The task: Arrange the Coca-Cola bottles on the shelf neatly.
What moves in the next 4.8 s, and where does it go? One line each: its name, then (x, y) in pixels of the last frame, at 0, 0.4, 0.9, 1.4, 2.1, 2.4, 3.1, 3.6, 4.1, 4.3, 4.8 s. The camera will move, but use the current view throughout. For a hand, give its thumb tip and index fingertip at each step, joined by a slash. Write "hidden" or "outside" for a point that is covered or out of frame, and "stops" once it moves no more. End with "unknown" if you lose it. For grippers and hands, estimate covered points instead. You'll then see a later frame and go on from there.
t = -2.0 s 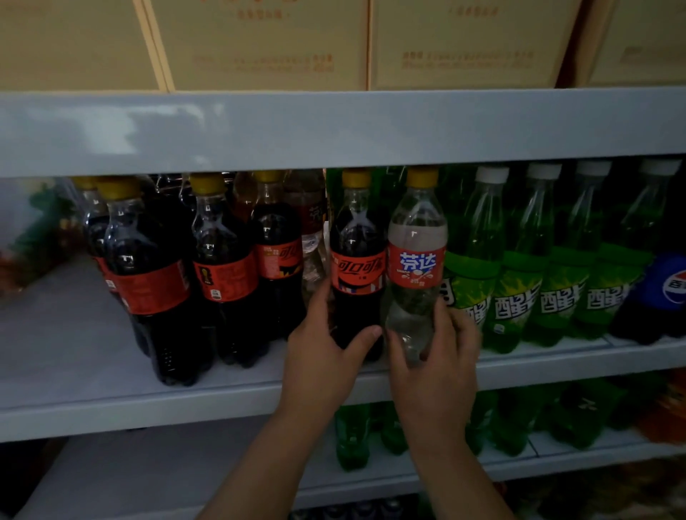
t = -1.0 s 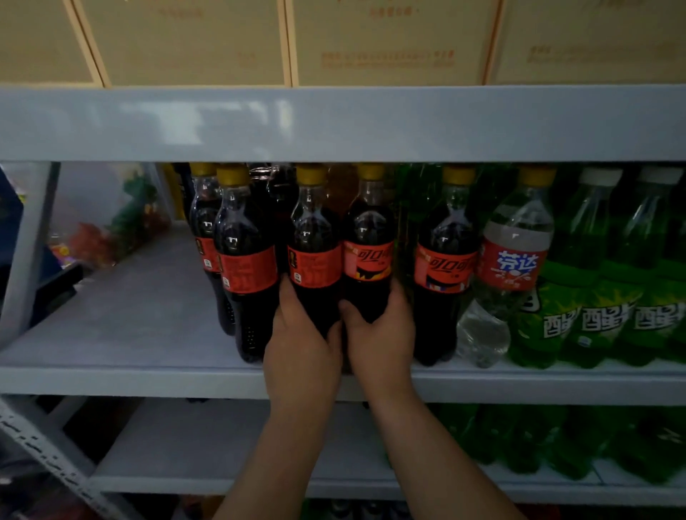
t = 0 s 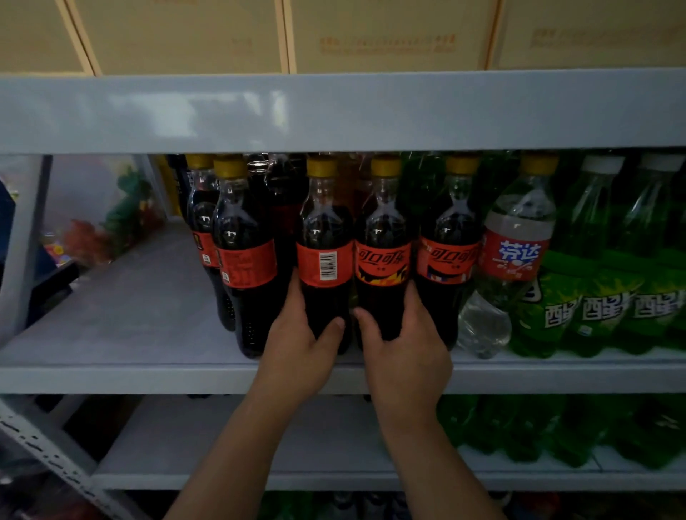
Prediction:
Coca-Cola bottle with blue-patterned red label: (248, 263) (248, 263) (248, 263) (248, 263) (248, 263) (248, 263) (248, 263) (266, 264) (268, 262) (260, 262) (269, 265)
left hand: (344, 316)/(315, 255) (333, 303)/(297, 254) (345, 301)/(304, 262) (354, 310)/(302, 260) (352, 314)/(312, 250) (345, 311)/(299, 249) (277, 321)/(239, 297) (274, 328)/(257, 281) (272, 324)/(260, 284) (297, 319)/(262, 278) (264, 323)/(267, 283)
right hand: (357, 306)/(411, 276) (356, 309)/(414, 280) (367, 314)/(421, 284) (368, 311)/(419, 286) (367, 326)/(406, 297) (362, 328)/(409, 294) (373, 338)/(398, 311) (315, 363)/(316, 346) (326, 364)/(323, 350) (326, 364)/(322, 350) (334, 363)/(329, 351)

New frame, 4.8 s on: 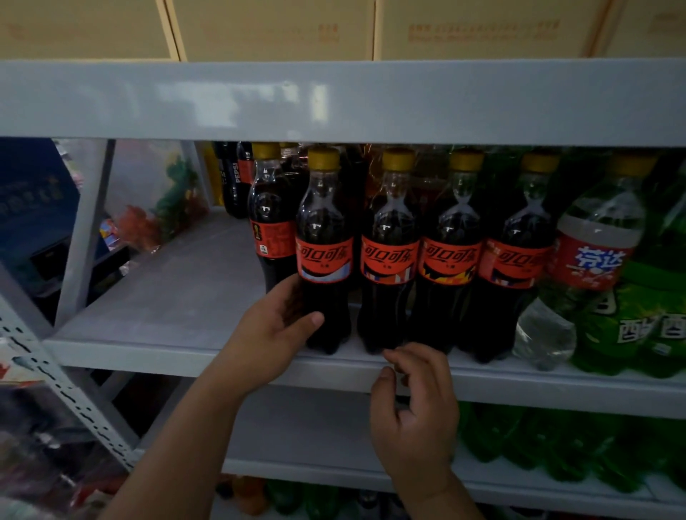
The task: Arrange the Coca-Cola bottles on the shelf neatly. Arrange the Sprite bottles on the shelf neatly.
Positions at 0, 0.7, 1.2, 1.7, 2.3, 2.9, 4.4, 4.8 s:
Coca-Cola bottle with yellow cap: (273, 237) (273, 237) (256, 247) (263, 252) (253, 250) (262, 252) hidden hidden
left hand: (316, 317)/(321, 277) (278, 294)/(256, 267) (260, 302)/(263, 261) (278, 307)/(265, 259) (261, 303)/(265, 260) (271, 306)/(270, 275) (462, 434)/(440, 396) (461, 444)/(432, 403)
right hand: (391, 363)/(383, 349) (389, 366)/(382, 354) (376, 370)/(369, 356) (373, 373)/(366, 359) (377, 376)/(371, 363) (387, 373)/(380, 358) (499, 466)/(507, 454) (481, 448)/(509, 439)

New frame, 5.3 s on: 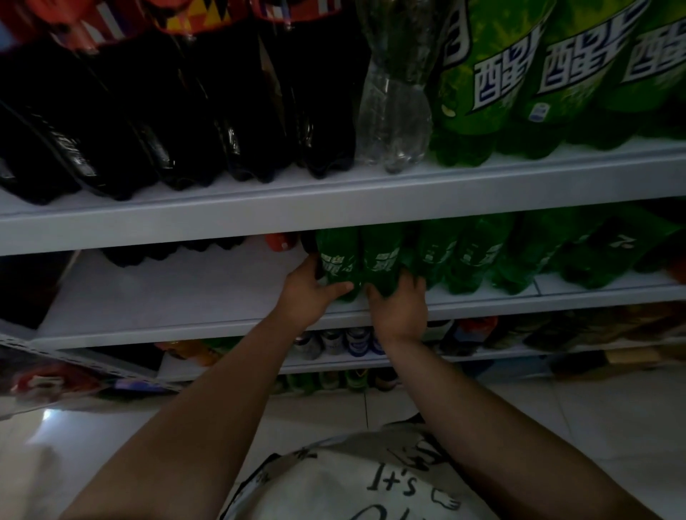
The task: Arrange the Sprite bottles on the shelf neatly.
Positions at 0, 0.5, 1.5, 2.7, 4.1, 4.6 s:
green Sprite bottle: (530, 251) (530, 251) (530, 251) (530, 251) (512, 249) (510, 250)
left hand: (352, 281)/(331, 250) (351, 284)/(331, 255) (453, 277)/(427, 251) (443, 278)/(418, 277) (516, 290)/(501, 267) (527, 279)/(494, 284)
right hand: (368, 280)/(400, 264) (371, 286)/(403, 272) (463, 273)/(477, 261) (459, 278)/(479, 272) (502, 281)/(521, 267) (559, 263)/(585, 240)

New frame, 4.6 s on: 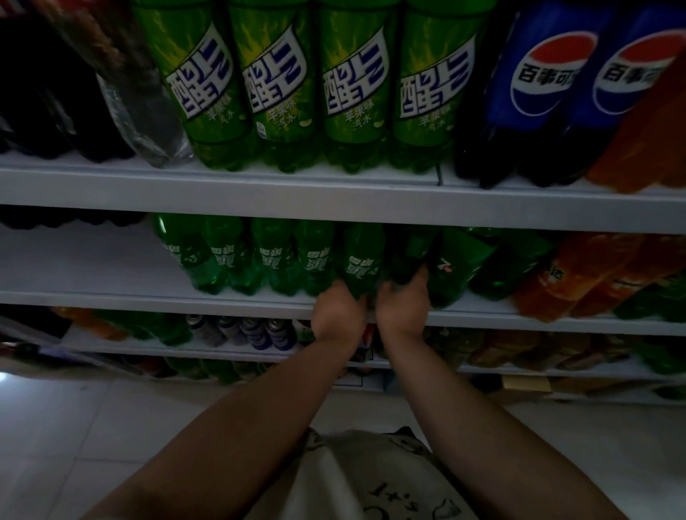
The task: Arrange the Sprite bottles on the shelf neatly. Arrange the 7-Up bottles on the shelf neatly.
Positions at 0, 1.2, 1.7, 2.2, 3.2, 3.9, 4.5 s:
green Sprite bottle: (362, 261) (361, 262) (362, 262) (361, 261) (371, 248) (361, 258) (364, 260)
left hand: (366, 289)/(342, 291) (364, 289)/(335, 293) (358, 291)/(335, 291) (359, 291)/(333, 283) (373, 264)/(343, 257) (368, 283)/(344, 284) (388, 304)/(379, 290)
right hand: (392, 277)/(423, 260) (380, 272)/(412, 265) (381, 277)/(412, 268) (389, 286)/(422, 270) (396, 287)/(422, 270) (399, 291)/(420, 277) (454, 286)/(482, 265)

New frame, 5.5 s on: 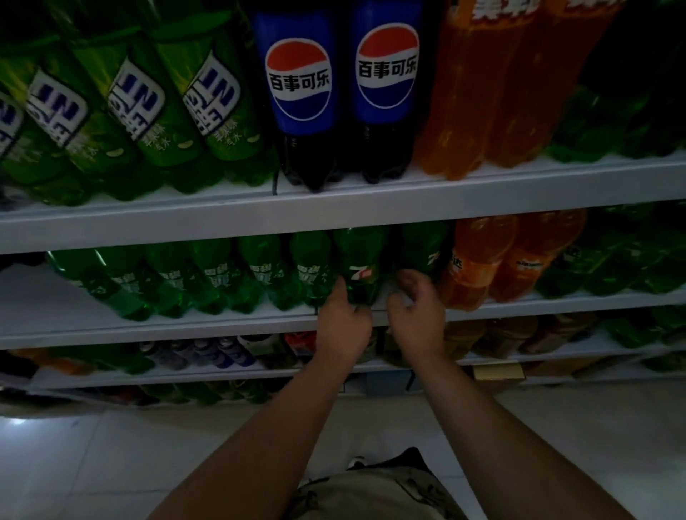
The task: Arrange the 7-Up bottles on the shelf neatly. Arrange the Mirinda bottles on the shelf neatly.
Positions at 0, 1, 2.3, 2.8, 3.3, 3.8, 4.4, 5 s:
orange Mirinda bottle: (475, 264) (475, 264) (475, 264) (475, 264) (477, 263) (466, 258) (465, 257) (458, 261)
orange Mirinda bottle: (532, 256) (532, 256) (532, 256) (532, 256) (532, 256) (532, 256) (530, 251) (517, 254)
left hand: (358, 303)/(347, 270) (368, 303)/(358, 281) (369, 303)/(356, 280) (380, 316)/(366, 288) (488, 299)/(483, 262) (512, 275)/(456, 253) (504, 278)/(456, 259) (488, 282)/(441, 264)
right hand: (393, 290)/(401, 268) (394, 270)/(434, 243) (388, 282)/(432, 251) (389, 283)/(431, 260) (483, 298)/(500, 282) (541, 291)/(545, 274) (518, 287)/(549, 257) (499, 280)/(536, 257)

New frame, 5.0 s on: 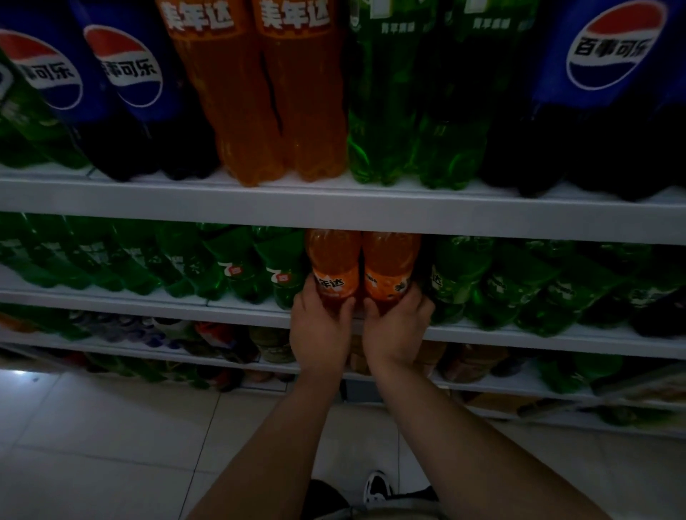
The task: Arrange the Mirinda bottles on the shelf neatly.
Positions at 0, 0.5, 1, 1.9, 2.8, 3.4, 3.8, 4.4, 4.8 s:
left hand: (351, 298)/(310, 273) (347, 298)/(310, 273) (348, 299)/(317, 274) (388, 306)/(387, 305) (410, 290)/(364, 274) (353, 296)/(320, 274) stops
right hand: (368, 298)/(411, 280) (361, 290)/(412, 278) (365, 285)/(414, 279) (420, 289)/(479, 285) (440, 304)/(479, 286) (422, 282)/(484, 273) (429, 283)/(477, 273) (427, 288)/(468, 275) (416, 283)/(469, 269)

